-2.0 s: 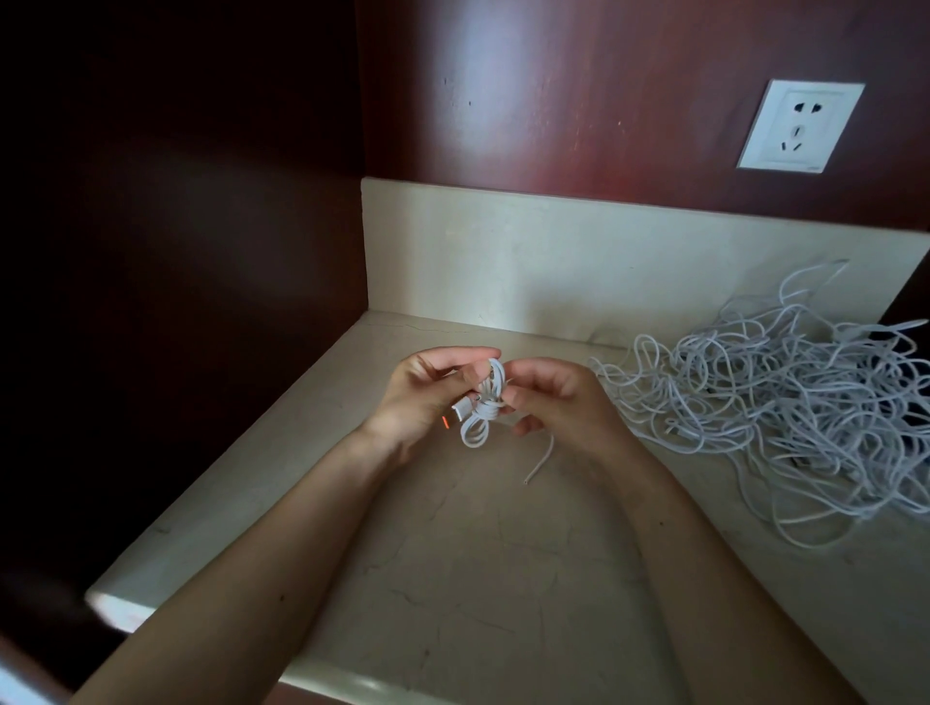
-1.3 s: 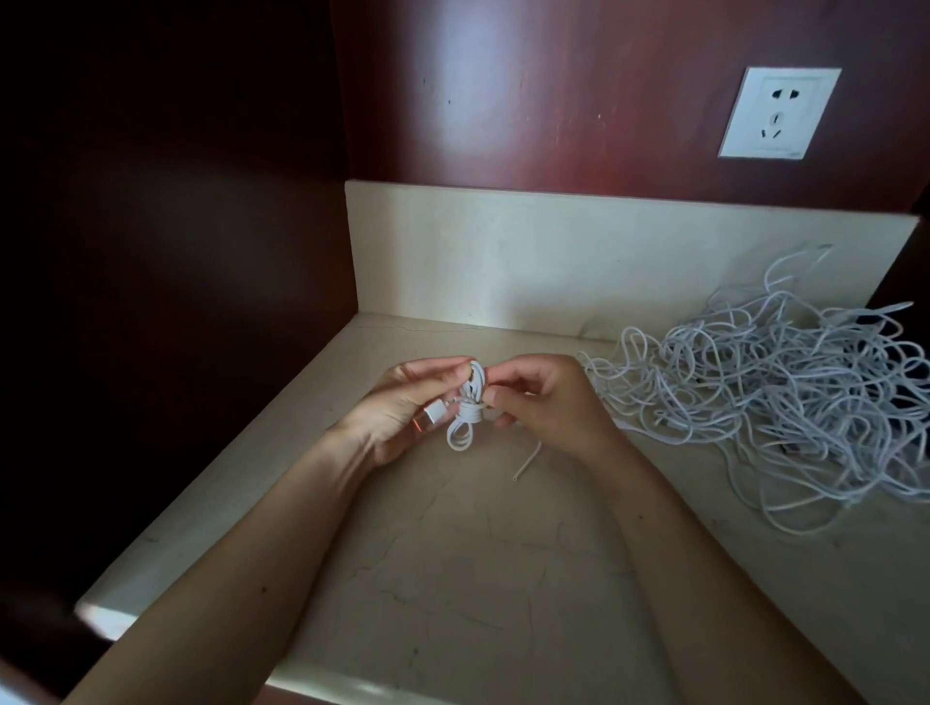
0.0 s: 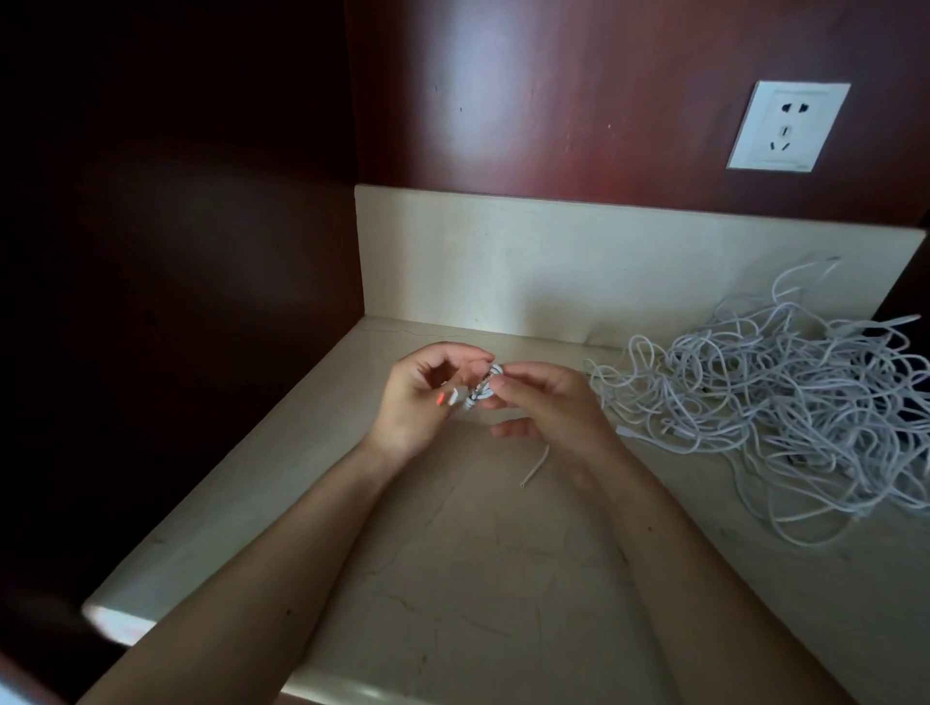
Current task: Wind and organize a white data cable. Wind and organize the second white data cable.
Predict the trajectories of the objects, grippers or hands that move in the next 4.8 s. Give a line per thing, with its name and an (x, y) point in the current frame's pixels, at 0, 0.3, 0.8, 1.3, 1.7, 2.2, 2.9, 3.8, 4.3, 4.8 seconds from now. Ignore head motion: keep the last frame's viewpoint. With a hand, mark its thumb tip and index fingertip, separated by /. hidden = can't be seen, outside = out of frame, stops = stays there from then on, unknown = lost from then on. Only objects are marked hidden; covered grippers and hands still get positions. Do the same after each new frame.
white USB cable with orange plug: (478, 390) (495, 379) (494, 390) (487, 385) (487, 402) (470, 374) (410, 344) (386, 364) stops
long white data cable: (541, 462) (541, 462) (541, 462) (541, 462) (541, 462) (541, 462) (541, 462) (541, 462) (633, 433) (530, 426)
left hand: (482, 368)/(488, 361) (485, 369)/(488, 365) (482, 383)/(490, 386) (484, 384)/(474, 388) (484, 397)/(481, 386) (461, 360)/(471, 373) (425, 343)/(405, 339) (471, 332)/(475, 321) (572, 410)/(560, 413) (518, 388)/(518, 418)
right hand: (492, 381)/(483, 375) (507, 366)/(492, 363) (505, 379)/(514, 364) (461, 430)/(480, 372) (486, 423)/(487, 394) (471, 409)/(485, 392) (452, 377)/(443, 360) (502, 368)/(487, 360) (595, 426)/(564, 417) (528, 392)/(520, 404)

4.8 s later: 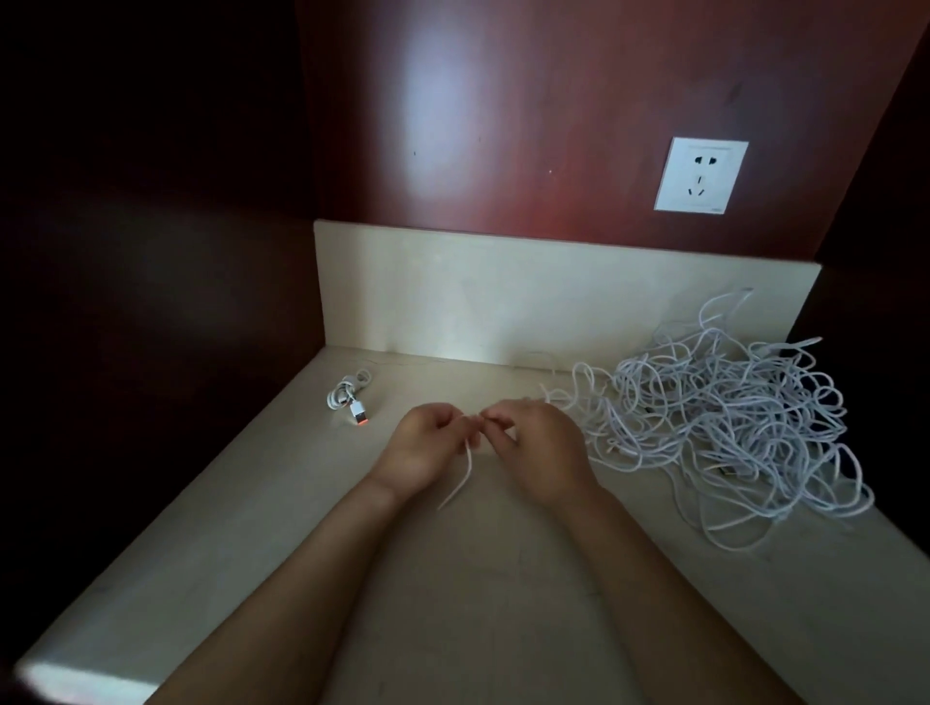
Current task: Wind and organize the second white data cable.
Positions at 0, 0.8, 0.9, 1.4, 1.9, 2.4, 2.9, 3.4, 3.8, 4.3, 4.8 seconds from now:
long white data cable: (469, 454) (424, 399) (417, 403) (407, 430) (412, 448) (433, 438) (448, 434) (428, 383) (395, 419) (401, 451) (436, 443)
left hand: (474, 414)/(475, 443) (399, 372)/(415, 367) (398, 372)/(408, 369) (393, 377)/(396, 384) (399, 375)/(420, 399) (431, 384)/(448, 410) (469, 395)/(465, 446) (426, 367)/(465, 379) (388, 358)/(399, 378) (385, 367)/(402, 389) (463, 380)/(469, 451)
right hand: (484, 418)/(477, 430) (454, 433)/(440, 430) (448, 439)/(447, 450) (460, 435)/(478, 453) (449, 444)/(465, 453) (462, 417)/(461, 421) (483, 412)/(472, 412) (474, 421)/(475, 428) (443, 459)/(438, 462) (433, 450)/(431, 457) (477, 416)/(486, 407)

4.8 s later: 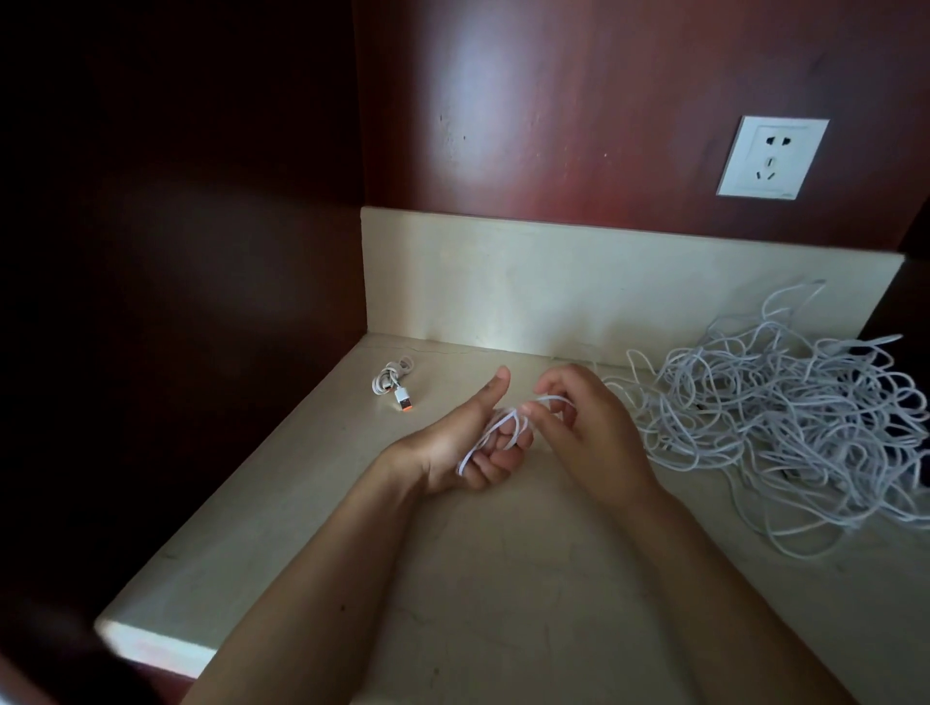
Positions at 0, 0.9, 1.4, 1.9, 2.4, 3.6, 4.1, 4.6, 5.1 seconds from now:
long white data cable: (501, 429) (474, 383) (427, 406) (439, 409) (500, 430) (459, 380) (405, 374) (481, 424) (509, 437)
left hand: (512, 368)/(518, 441) (455, 349)/(497, 361) (399, 337)/(420, 359) (425, 340)/(440, 375) (514, 386)/(521, 440) (431, 339)/(470, 359) (376, 335)/(411, 347) (484, 362)/(493, 410) (526, 373)/(537, 450)
right hand: (527, 405)/(536, 397) (509, 422)/(503, 415) (494, 455)/(485, 451) (498, 427)/(490, 434) (515, 411)/(533, 406) (511, 434)/(506, 437) (508, 435)/(504, 436) (503, 417)/(503, 422) (540, 392)/(565, 408)

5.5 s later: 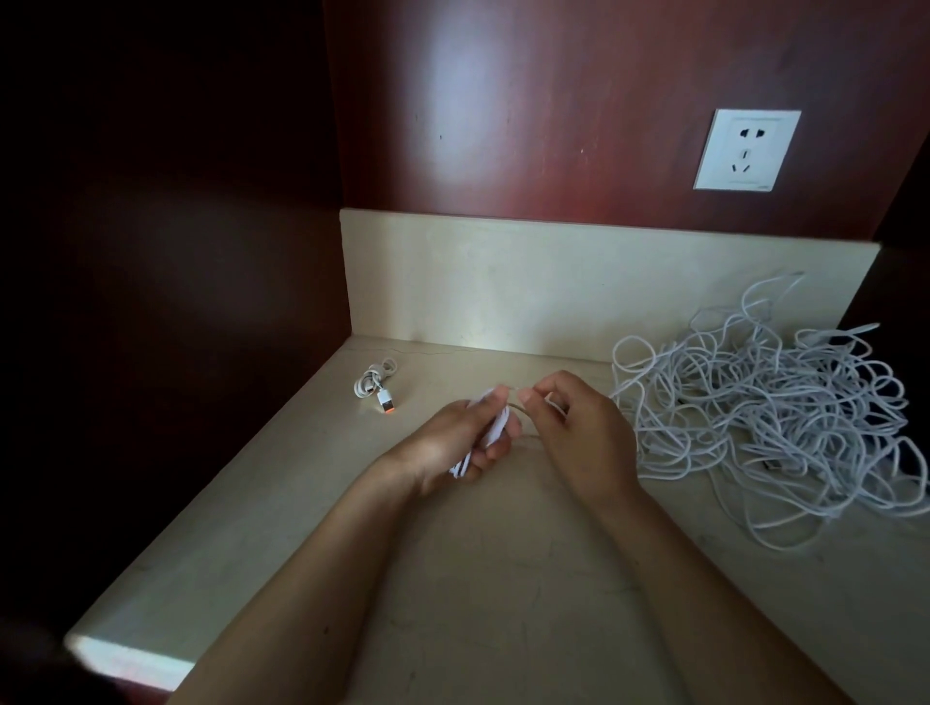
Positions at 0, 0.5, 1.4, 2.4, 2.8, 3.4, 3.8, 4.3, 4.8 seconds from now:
long white data cable: (490, 432) (451, 383) (378, 382) (485, 448) (456, 379) (389, 372) (416, 377) (470, 443) (412, 382)
left hand: (505, 383)/(516, 432) (428, 345)/(470, 354) (354, 342)/(382, 365) (527, 396)/(509, 449) (452, 348)/(488, 374) (371, 338)/(400, 362) (423, 349)/(439, 385) (530, 418)/(497, 447) (400, 334)/(426, 355)
right hand: (524, 392)/(535, 405) (505, 415)/(496, 420) (467, 445)/(467, 455) (518, 402)/(500, 393) (514, 403)/(509, 406) (469, 445)/(469, 451) (490, 438)/(494, 446) (513, 401)/(515, 392) (506, 419)/(514, 446)

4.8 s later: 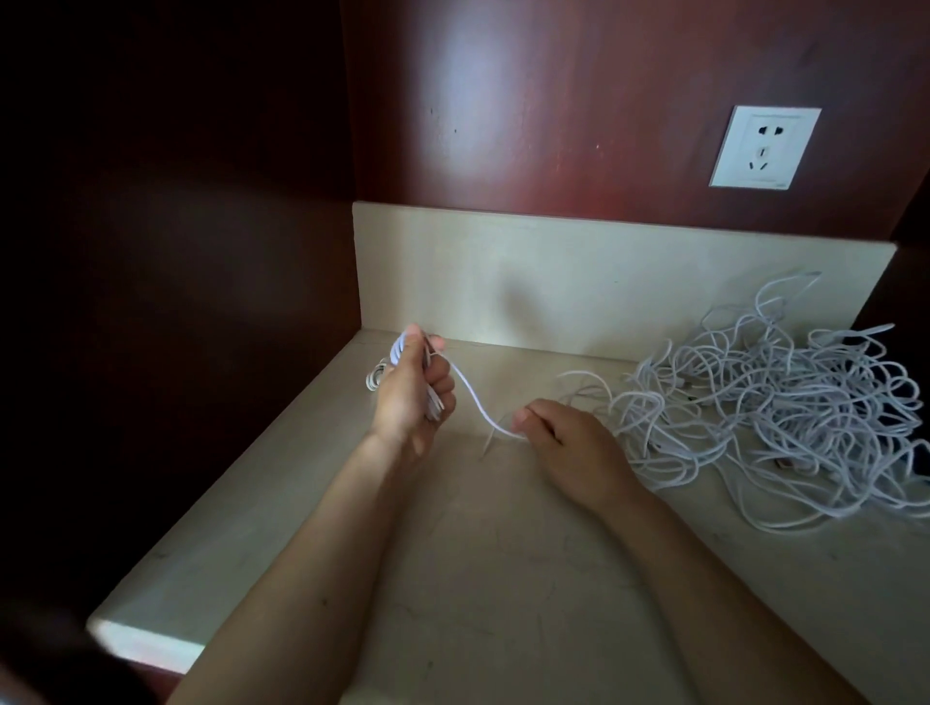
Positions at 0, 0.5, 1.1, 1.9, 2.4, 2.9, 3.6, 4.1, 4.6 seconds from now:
long white data cable: (426, 374) (470, 392) (506, 420) (537, 400) (538, 393) (518, 393) (507, 394) (489, 392) (530, 401)
left hand: (414, 326)/(440, 347) (484, 345)/(505, 382) (550, 457)/(527, 441) (553, 411)/(568, 399) (548, 415)/(524, 383) (501, 354)/(482, 384) (492, 342)/(480, 384) (484, 351)/(463, 379) (520, 375)/(513, 401)
right hand: (519, 412)/(527, 439) (487, 425)/(490, 387) (527, 396)/(513, 389) (534, 375)/(535, 386) (546, 364)/(553, 377) (528, 366)/(527, 379) (500, 388)/(496, 418) (496, 398)/(486, 419) (543, 364)/(534, 389)

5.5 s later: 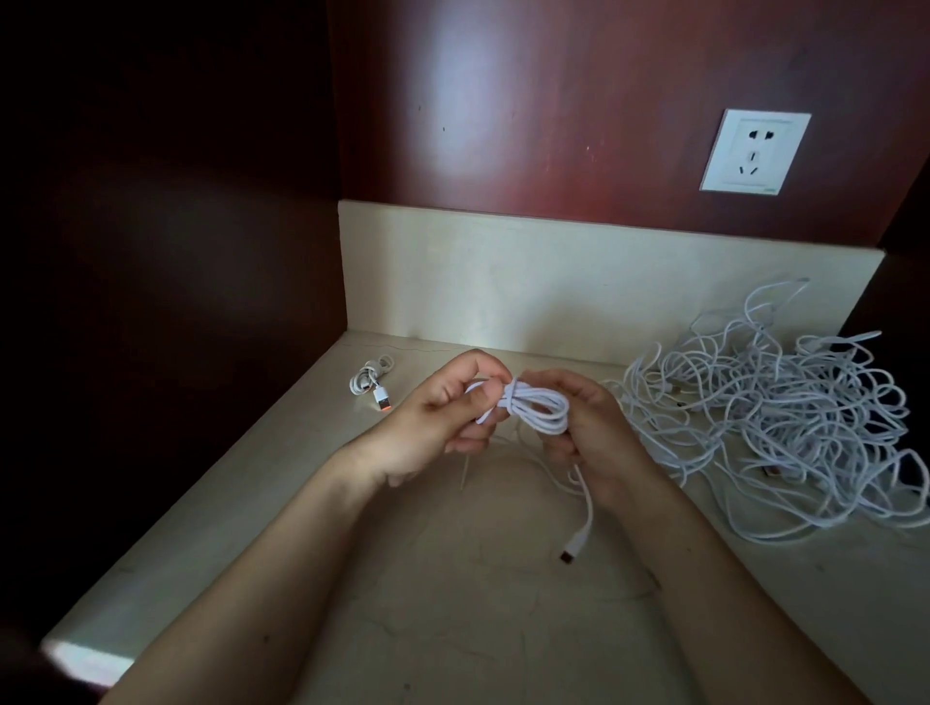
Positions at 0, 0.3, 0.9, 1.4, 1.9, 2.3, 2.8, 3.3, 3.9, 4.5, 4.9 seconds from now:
long white data cable: (520, 401) (484, 370) (517, 397) (488, 403) (508, 375) (508, 360) (511, 384) (496, 393) (501, 395) (509, 405) (498, 404)
left hand: (498, 386)/(504, 393) (470, 359)/(468, 364) (504, 382)/(498, 395) (482, 387)/(476, 394) (489, 361)/(481, 382) (497, 366)/(482, 371) (503, 374)/(494, 371) (494, 381)/(498, 376) (502, 383)/(511, 372) (509, 394)/(525, 383) (498, 393)/(510, 381)
right hand: (527, 383)/(525, 390) (480, 408)/(463, 434) (538, 389)/(528, 392) (503, 396)/(500, 407) (522, 392)/(515, 382) (519, 366)/(503, 387) (524, 378)/(520, 414) (519, 391)/(514, 386) (530, 381)/(533, 371) (524, 393)/(522, 379) (523, 385)/(529, 357)

